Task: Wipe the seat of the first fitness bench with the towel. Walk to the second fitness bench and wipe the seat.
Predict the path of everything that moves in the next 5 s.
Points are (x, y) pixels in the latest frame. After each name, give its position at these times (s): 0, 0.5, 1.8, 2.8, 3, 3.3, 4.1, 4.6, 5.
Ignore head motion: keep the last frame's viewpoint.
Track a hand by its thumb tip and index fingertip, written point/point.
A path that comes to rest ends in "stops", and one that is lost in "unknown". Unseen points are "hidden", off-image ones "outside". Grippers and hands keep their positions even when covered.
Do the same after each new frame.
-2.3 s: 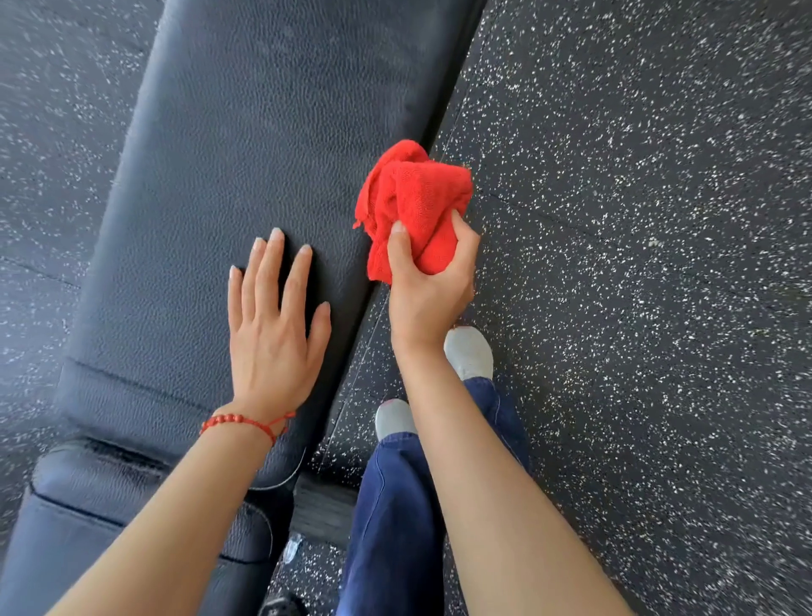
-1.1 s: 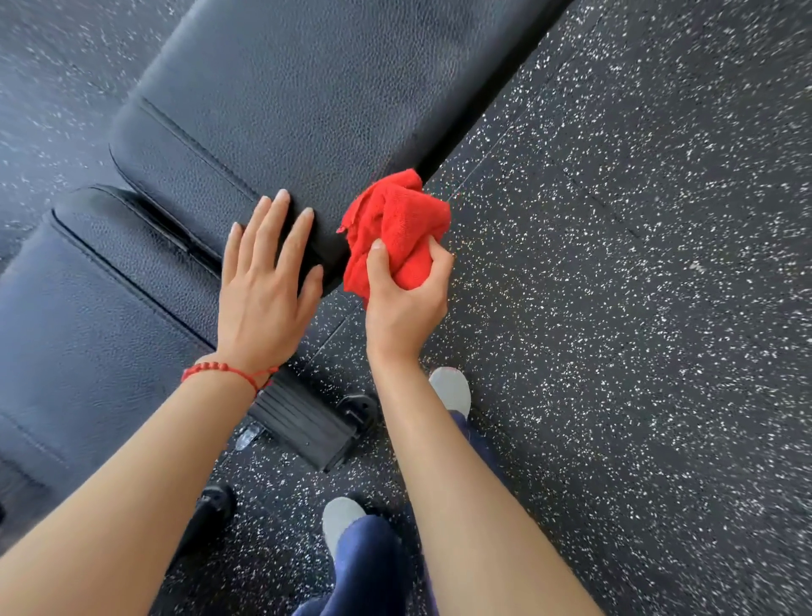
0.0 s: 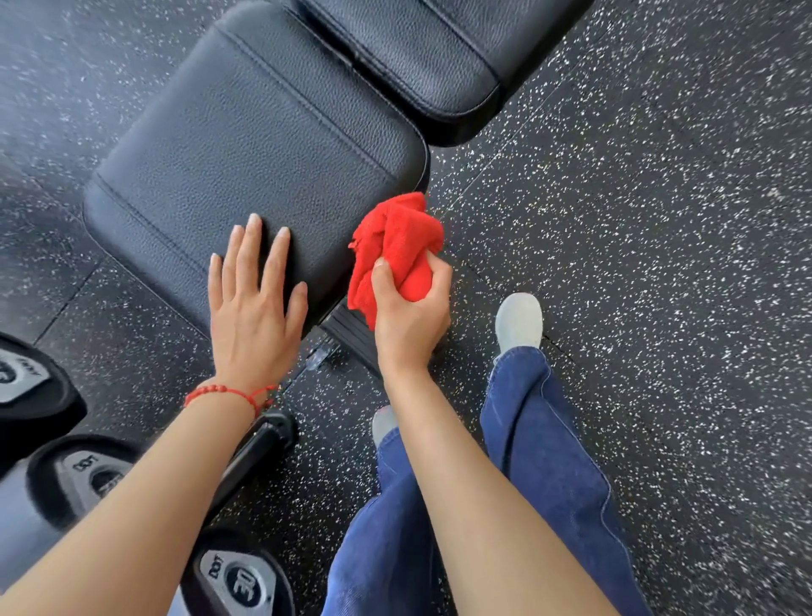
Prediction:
red towel: (393, 251) (320, 345) outside outside outside outside outside outside outside
left hand: (300, 280)/(281, 231) (245, 327)/(231, 277) outside/(808, 337) outside outside outside outside outside outside
right hand: (379, 262)/(413, 252) (302, 356)/(336, 336) outside outside outside outside outside outside outside

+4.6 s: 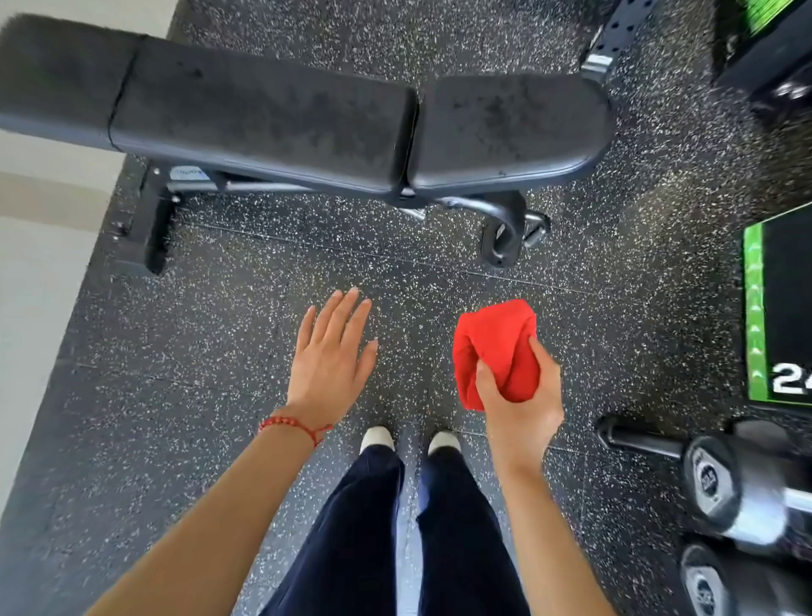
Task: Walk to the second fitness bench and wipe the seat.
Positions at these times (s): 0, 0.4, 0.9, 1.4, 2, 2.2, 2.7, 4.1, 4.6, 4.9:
red towel: (496, 351) (542, 269) (585, 169) (571, 111) (569, 110) (571, 92) (573, 112) (540, 123) (536, 116) (522, 97)
left hand: (373, 337)/(361, 303) (417, 267)/(400, 249) (488, 176)/(470, 170) (494, 128)/(483, 123) (479, 158)/(467, 148) (481, 158)/(467, 148) (480, 154)/(468, 147) (476, 159)/(467, 148) stops
right hand: (479, 364)/(527, 334) (526, 279)/(568, 254) (574, 182)/(611, 151) (563, 126)/(594, 91) (562, 129)/(583, 95) (566, 106)/(584, 73) (571, 125)/(584, 96) (531, 126)/(551, 120) (517, 110)/(546, 111) (507, 88)/(534, 86)

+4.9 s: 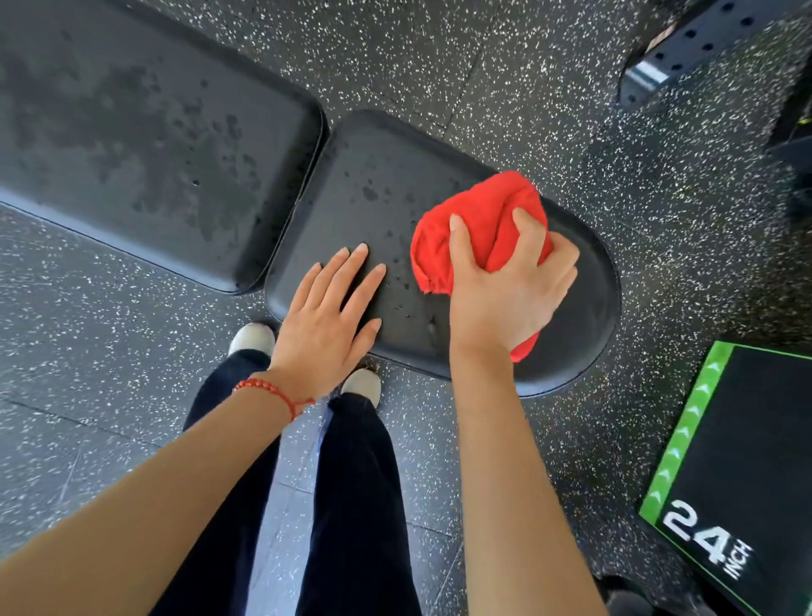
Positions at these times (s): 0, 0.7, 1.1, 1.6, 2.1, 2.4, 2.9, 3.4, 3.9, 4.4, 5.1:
red towel: (480, 239) (419, 285) (414, 195) (340, 269) (341, 163) (291, 233) (201, 185) (209, 192) (219, 126) (144, 193) (111, 153)
left hand: (376, 314)/(373, 269) (309, 310)/(319, 269) (304, 309)/(315, 267) (231, 272)/(228, 231) (208, 262)/(209, 224) (204, 265)/(207, 225) (162, 238)/(167, 201) (120, 208)/(125, 162) (117, 207)/(124, 163) (57, 188)/(55, 137) (46, 181)/(50, 137)
right hand: (456, 215)/(508, 220) (398, 271)/(444, 272) (393, 185)/(438, 179) (320, 256)/(361, 247) (320, 158)/(361, 150) (266, 231)/(306, 219) (197, 162)/(242, 155) (192, 180)/(241, 178) (203, 126)/(250, 123) (131, 187)/(176, 174) (94, 153)/(143, 141)

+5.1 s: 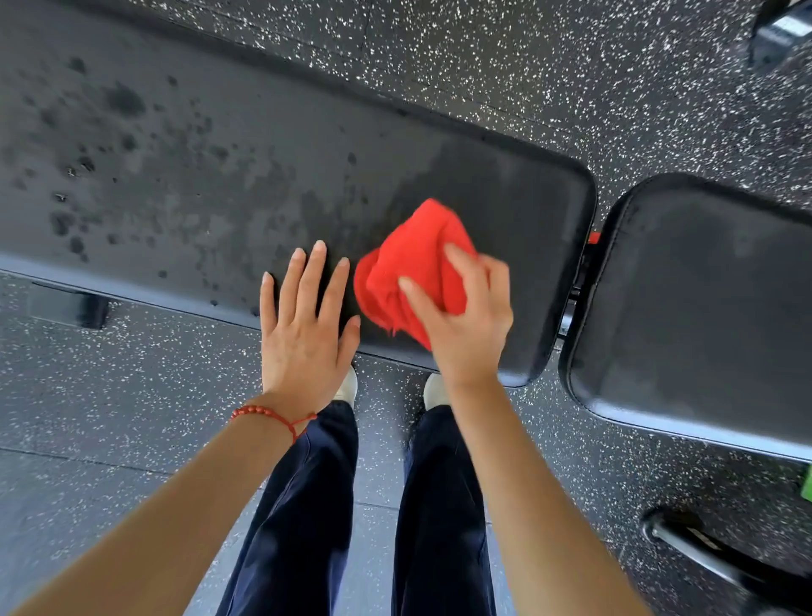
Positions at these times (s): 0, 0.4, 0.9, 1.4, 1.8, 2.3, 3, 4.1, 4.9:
red towel: (416, 273) (393, 305) (373, 141) (320, 305) (311, 230) (284, 167) (213, 200) (123, 239) (58, 90)
left hand: (351, 312)/(337, 262) (295, 298)/(286, 251) (287, 273)/(270, 227) (236, 267)/(227, 220) (201, 256)/(186, 205) (196, 257)/(185, 207) (115, 232)/(96, 178) (23, 223)/(13, 170) outside
right hand: (405, 278)/(443, 254) (378, 305)/(415, 278) (356, 129)/(396, 101) (301, 316)/(334, 281) (294, 233)/(333, 203) (269, 171)/(313, 145) (201, 201)/(243, 173) (100, 239)/(149, 209) (38, 97)/(86, 62)

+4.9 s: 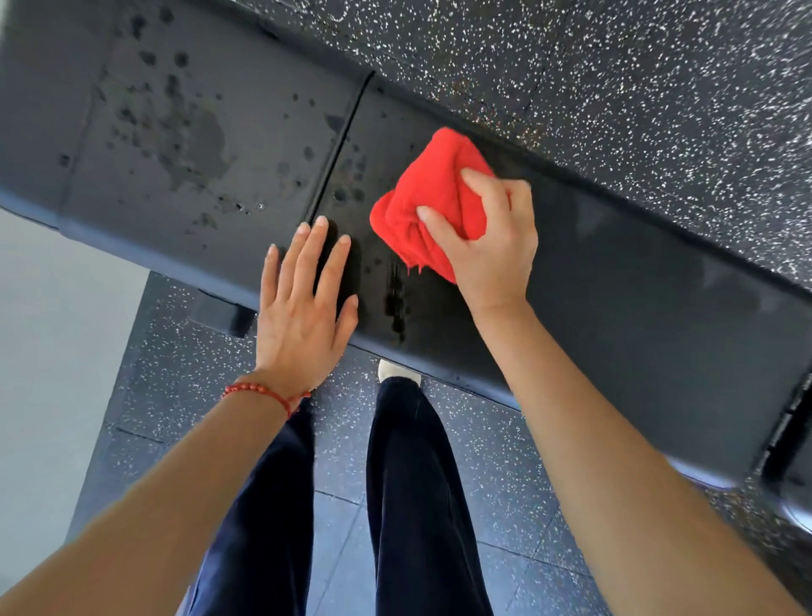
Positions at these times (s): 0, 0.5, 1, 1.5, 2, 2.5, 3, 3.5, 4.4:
red towel: (434, 203) (373, 307) (363, 160) (297, 292) (282, 126) (247, 149) (192, 224) (157, 30) (87, 186)
left hand: (349, 289)/(338, 236) (265, 265)/(259, 216) (265, 267)/(260, 216) (196, 245)/(177, 189) (197, 243)/(180, 190) (168, 234)/(156, 180) (114, 203)/(101, 151) (108, 200)/(100, 153) (21, 148)/(42, 100)
right hand: (424, 210)/(459, 182) (358, 314)/(393, 284) (350, 145)/(392, 124) (276, 300)/(312, 267) (262, 120)/(297, 91) (235, 150)/(275, 121) (170, 219)/(211, 190) (126, 10)/outside (56, 172)/(120, 157)

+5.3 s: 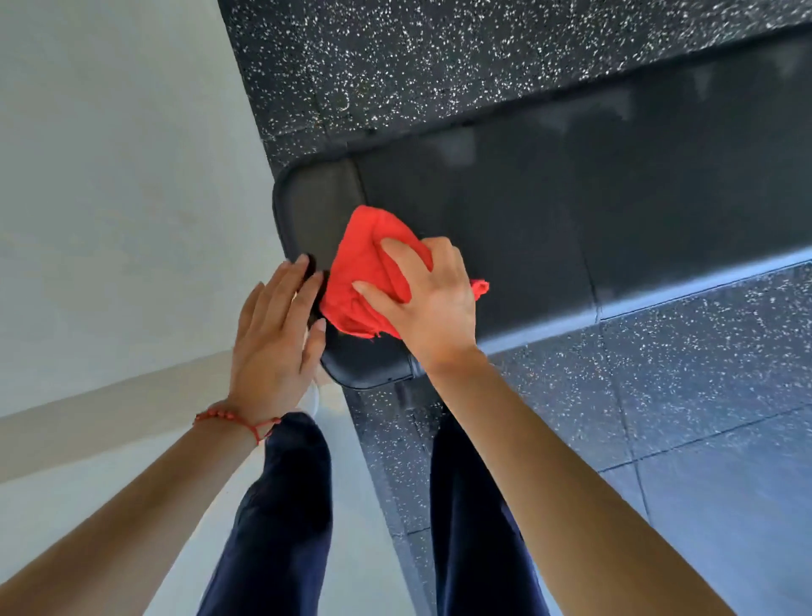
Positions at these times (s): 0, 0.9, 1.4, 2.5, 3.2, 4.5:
red towel: (379, 272) (446, 395) (519, 357) (634, 319) (668, 313) (779, 273)
left hand: (319, 316)/(318, 276) (422, 329)/(445, 291) (485, 310)/(513, 280) (567, 274)/(601, 249) (672, 236)/(700, 205) outside
right hand: (359, 284)/(388, 249) (462, 395)/(492, 396) (543, 357)/(567, 369) (668, 320)/(680, 332) (688, 308)/(704, 314) (805, 273)/outside

